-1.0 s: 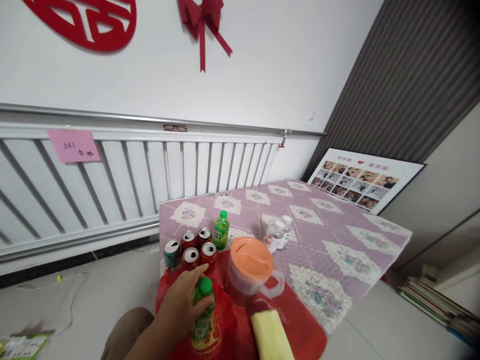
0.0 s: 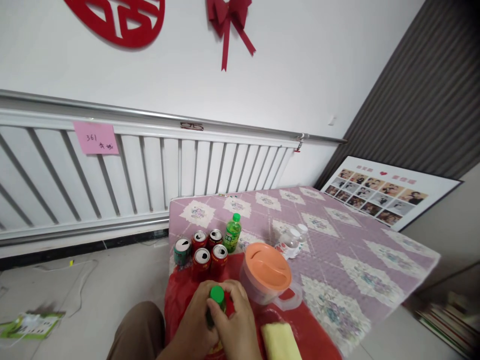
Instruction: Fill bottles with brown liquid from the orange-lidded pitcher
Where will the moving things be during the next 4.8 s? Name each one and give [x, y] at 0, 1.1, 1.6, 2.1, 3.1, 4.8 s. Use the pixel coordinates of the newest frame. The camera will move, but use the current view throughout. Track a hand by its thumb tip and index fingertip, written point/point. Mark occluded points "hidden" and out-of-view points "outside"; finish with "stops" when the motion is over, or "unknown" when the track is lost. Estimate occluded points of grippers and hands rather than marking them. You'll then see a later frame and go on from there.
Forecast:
green bottle cap: [217, 294] [216, 294] [216, 294] [216, 295] [270, 343] outside
left hand: [223, 315]/[225, 294] [225, 318]/[223, 297] [222, 318]/[223, 296] [221, 314]/[223, 295] [217, 318]/[216, 288] [217, 317]/[216, 287]
right hand: [215, 300]/[215, 292] [216, 303]/[217, 286] [216, 303]/[217, 287] [215, 298]/[214, 286] [265, 352]/[262, 327] unknown

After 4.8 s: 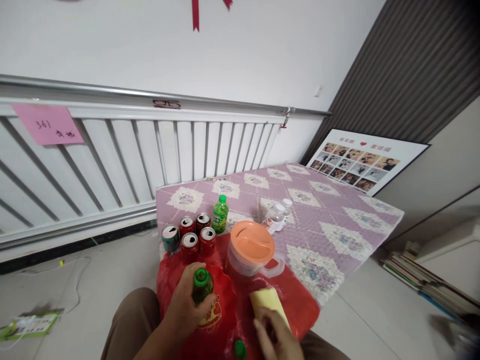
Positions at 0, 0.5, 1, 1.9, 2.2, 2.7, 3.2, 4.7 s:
green plastic bottle: [203, 290] [203, 289] [204, 288] [204, 286] [204, 284] stops
clear pitcher with orange lid: [250, 252] [250, 252] [245, 251] [247, 269] [241, 273] [240, 274] [232, 274] [229, 269]

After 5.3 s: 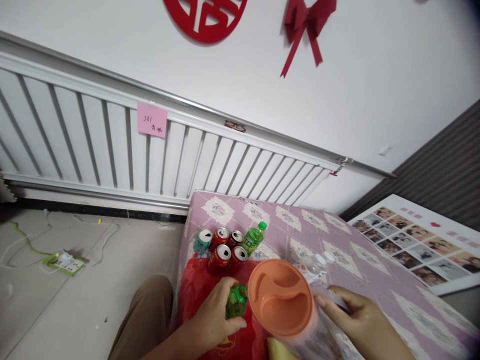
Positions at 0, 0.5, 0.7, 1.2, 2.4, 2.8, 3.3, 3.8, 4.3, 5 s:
right hand: [313, 295]/[325, 314] [313, 294]/[331, 315] stops

